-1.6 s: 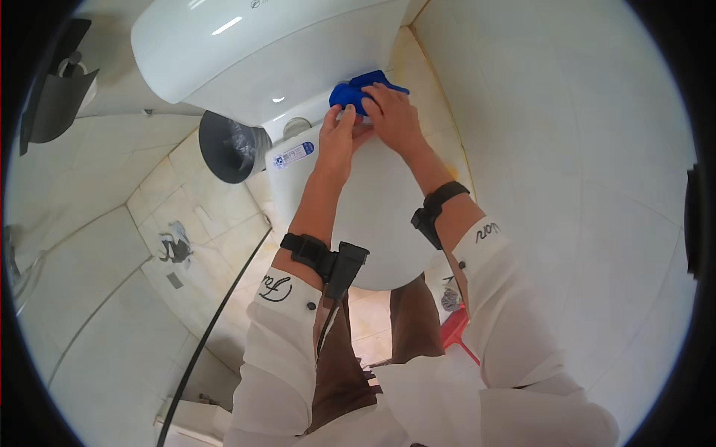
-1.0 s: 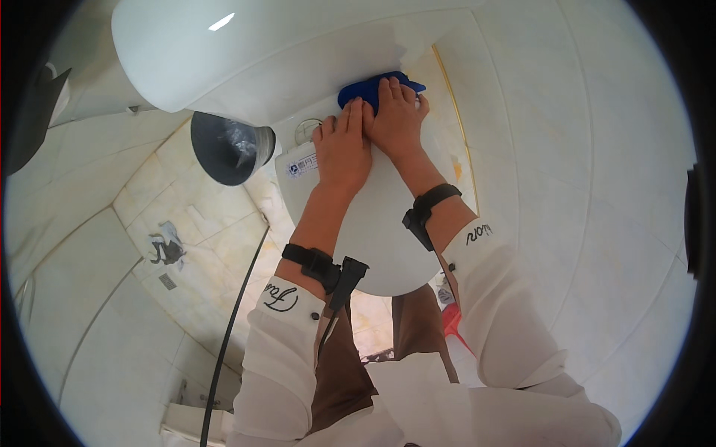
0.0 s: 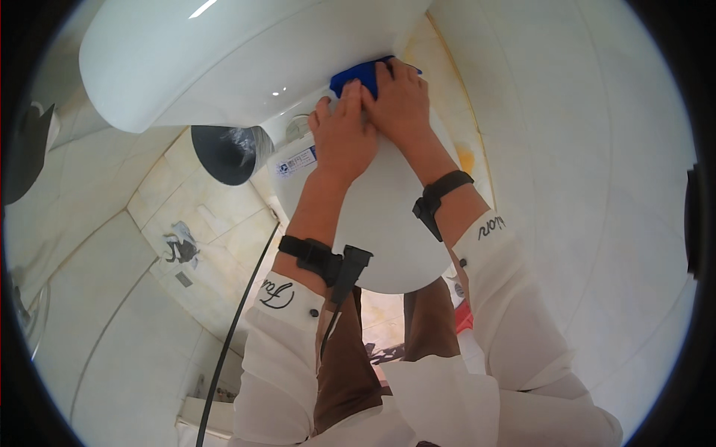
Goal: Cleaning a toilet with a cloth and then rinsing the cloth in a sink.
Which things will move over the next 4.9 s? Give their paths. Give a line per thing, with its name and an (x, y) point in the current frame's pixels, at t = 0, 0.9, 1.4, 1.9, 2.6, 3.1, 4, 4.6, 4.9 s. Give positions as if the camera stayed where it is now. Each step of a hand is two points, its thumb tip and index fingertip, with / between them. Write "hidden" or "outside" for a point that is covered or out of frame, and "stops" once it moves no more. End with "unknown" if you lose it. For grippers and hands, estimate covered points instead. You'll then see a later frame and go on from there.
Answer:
blue cleaning cloth: (367, 76) (316, 108) (280, 122) (379, 69) (397, 65) (389, 64) (386, 31) (312, 62) (276, 77)
left hand: (368, 121)/(355, 82) (311, 154)/(291, 124) (295, 157)/(274, 138) (383, 109)/(370, 72) (377, 69)/(372, 69) (359, 69)/(362, 65) (342, 55)/(352, 48) (295, 93)/(304, 81) (270, 100)/(270, 92)
right hand: (363, 88)/(383, 64) (297, 130)/(307, 110) (281, 141)/(284, 130) (388, 68)/(397, 65) (411, 55)/(415, 61) (409, 50)/(405, 54) (378, 39)/(408, 12) (310, 86)/(305, 56) (288, 100)/(277, 74)

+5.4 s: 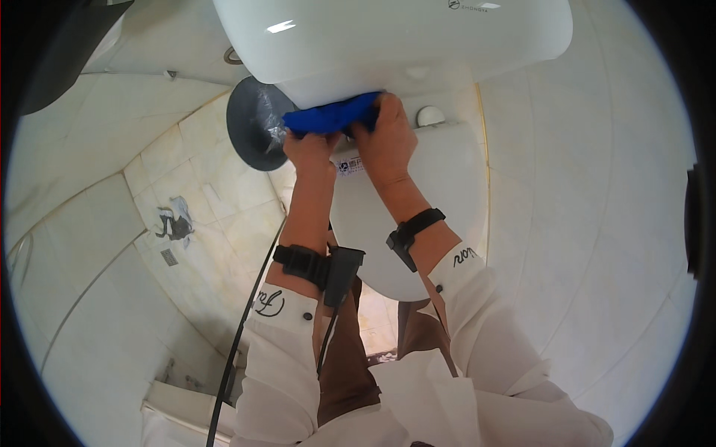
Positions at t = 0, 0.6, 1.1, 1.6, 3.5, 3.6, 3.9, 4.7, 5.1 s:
blue cleaning cloth: (332, 116) (342, 117) (310, 104) (304, 100) outside outside outside outside outside
left hand: (321, 115)/(307, 110) (302, 122)/(285, 124) (299, 98)/(291, 93) (281, 82)/(295, 73) outside outside outside outside outside
right hand: (359, 123)/(377, 105) (357, 124)/(370, 111) (308, 105)/(306, 102) (296, 122)/(297, 98) outside outside outside unknown

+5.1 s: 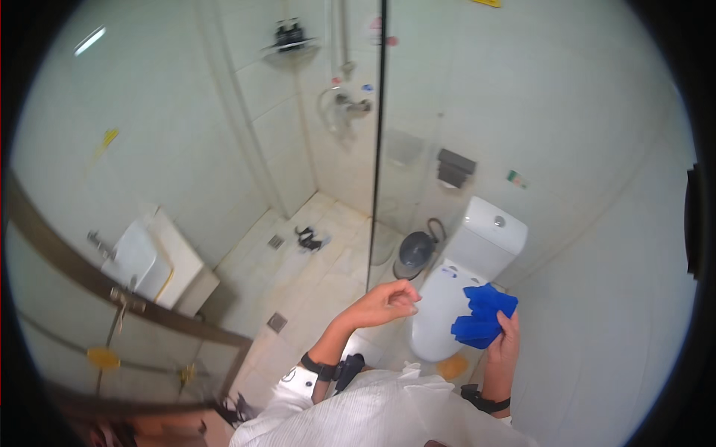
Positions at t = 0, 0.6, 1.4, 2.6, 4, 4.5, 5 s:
blue cleaning cloth: (483, 315) (473, 301) (361, 287) (229, 214) (127, 282) (135, 291) (141, 285)
left hand: (413, 310)/(412, 302) (388, 328)/(385, 320) (249, 337)/(246, 331) (188, 319)/(185, 318) (148, 265)/(145, 267) (150, 295)/(132, 297) (160, 291)/(146, 292)
right hand: (499, 313)/(503, 296) (491, 283)/(481, 274) (396, 264)/(389, 254) (249, 205)/(248, 201) (153, 270)/(147, 272) (153, 268)/(151, 274) (157, 275)/(149, 283)

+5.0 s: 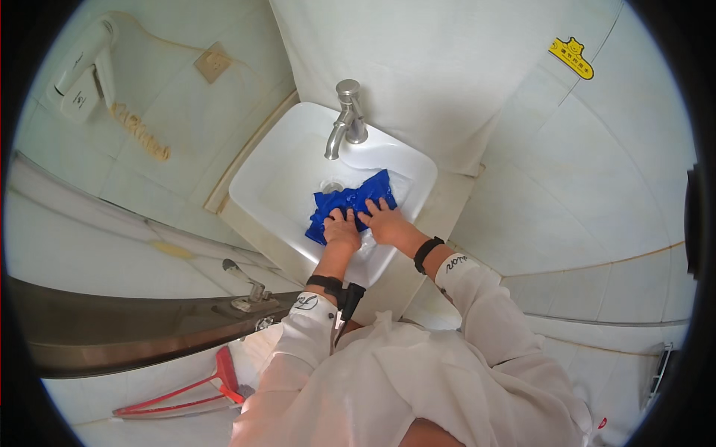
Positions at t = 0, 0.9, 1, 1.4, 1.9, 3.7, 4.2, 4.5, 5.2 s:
blue cleaning cloth: (351, 206) (342, 224) (342, 217) (340, 209) (356, 192) (350, 216) (350, 211) (351, 222) (329, 211)
left hand: (356, 240)/(348, 208) (341, 200)/(336, 212) (336, 196)/(350, 205) (352, 202)/(353, 200) (332, 181)/(336, 186) (359, 192)/(337, 195) (338, 184)/(350, 186) (337, 196)/(346, 198) (324, 192)/(320, 201)
right hand: (375, 230)/(361, 213) (347, 228)/(344, 210) (339, 222)/(339, 209) (332, 196)/(341, 201) (365, 186)/(366, 174) (356, 216)/(352, 197) (329, 199)/(340, 196) (338, 191)/(346, 194) (333, 227)/(333, 209)

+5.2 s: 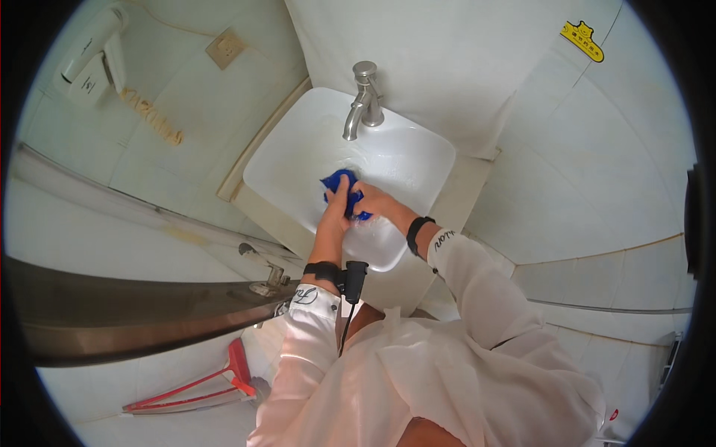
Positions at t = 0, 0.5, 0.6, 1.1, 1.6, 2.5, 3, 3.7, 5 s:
blue cleaning cloth: (347, 196) (349, 190) (356, 204) (370, 180) (358, 188) (362, 187) (360, 179) (376, 175) (357, 202)
left hand: (342, 175)/(337, 186) (351, 179)/(358, 182) (363, 179)/(369, 181) (370, 186)/(345, 178) (386, 218)/(365, 186) (367, 174)/(348, 173) (371, 170)/(370, 177) (367, 188)/(342, 159) (357, 182)/(359, 195)
right hand: (352, 212)/(351, 193) (343, 188)/(351, 188) (352, 183)/(358, 184) (400, 181)/(398, 159) (382, 217)/(374, 188) (377, 190)/(373, 178) (351, 177)/(361, 173) (392, 192)/(389, 162) (369, 223)/(360, 205)

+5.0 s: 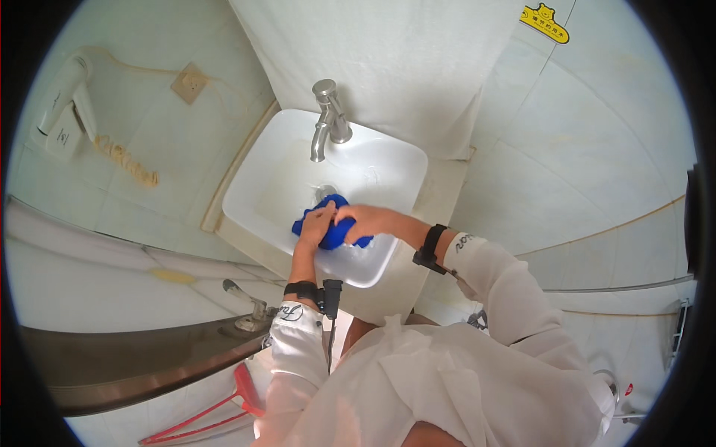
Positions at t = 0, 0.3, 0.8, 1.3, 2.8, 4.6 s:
blue cleaning cloth: (333, 223) (343, 198) (329, 216) (345, 222) (340, 207) (333, 229)
left hand: (332, 203)/(336, 215) (320, 186)/(344, 189) (308, 195)/(330, 195) (349, 194)/(344, 199) (339, 174)/(341, 184) (344, 217)/(339, 222)
right hand: (347, 243)/(336, 226) (334, 180)/(328, 168) (333, 234)/(325, 212) (358, 192)/(337, 210) (331, 228)/(338, 225) (346, 231)/(348, 225)

